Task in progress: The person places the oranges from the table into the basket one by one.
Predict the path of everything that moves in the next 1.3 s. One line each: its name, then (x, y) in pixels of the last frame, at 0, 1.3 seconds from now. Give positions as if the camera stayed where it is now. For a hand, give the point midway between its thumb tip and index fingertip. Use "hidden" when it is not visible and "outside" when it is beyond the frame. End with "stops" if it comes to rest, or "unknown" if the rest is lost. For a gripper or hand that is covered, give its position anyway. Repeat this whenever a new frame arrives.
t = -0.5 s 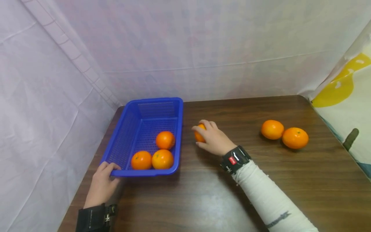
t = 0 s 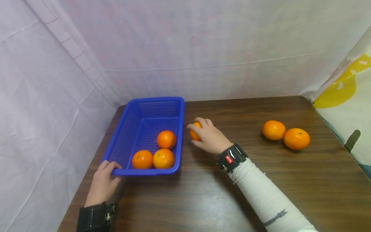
orange: (197, 131) (186, 125)
right hand: (188, 134) (177, 128)

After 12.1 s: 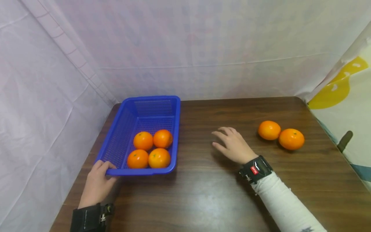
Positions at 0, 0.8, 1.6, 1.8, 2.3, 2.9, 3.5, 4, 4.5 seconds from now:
right hand: (211, 138) (226, 136) (242, 131) (247, 129) (254, 127) (256, 125) (255, 125) (254, 126) (256, 129)

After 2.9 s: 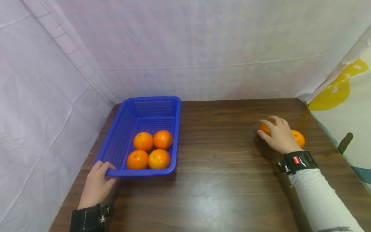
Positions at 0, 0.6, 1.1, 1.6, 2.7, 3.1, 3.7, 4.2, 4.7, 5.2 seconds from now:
orange: (270, 131) (270, 131) (269, 130) (268, 131) (263, 130) (257, 130) (250, 130) (244, 131) (237, 131) (232, 132)
right hand: (257, 126) (256, 126) (254, 127) (257, 130) (252, 129) (246, 130) (239, 130) (233, 130) (227, 131) (222, 133)

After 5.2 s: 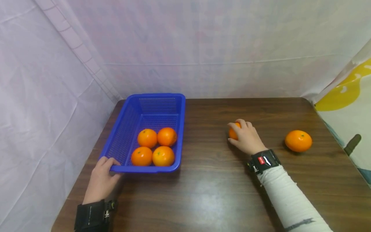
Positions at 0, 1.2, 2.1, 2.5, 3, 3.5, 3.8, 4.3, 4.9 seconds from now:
orange: (237, 131) (224, 134) (215, 132) (210, 130) (204, 125) (197, 120) (192, 117) (183, 113) (174, 111)
right hand: (226, 131) (214, 133) (205, 132) (200, 131) (194, 126) (187, 121) (183, 117) (173, 115) (165, 113)

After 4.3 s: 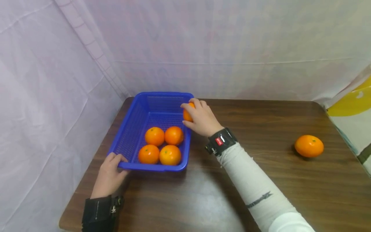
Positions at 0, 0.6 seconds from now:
orange: (191, 113) (182, 111)
right hand: (180, 114) (173, 112)

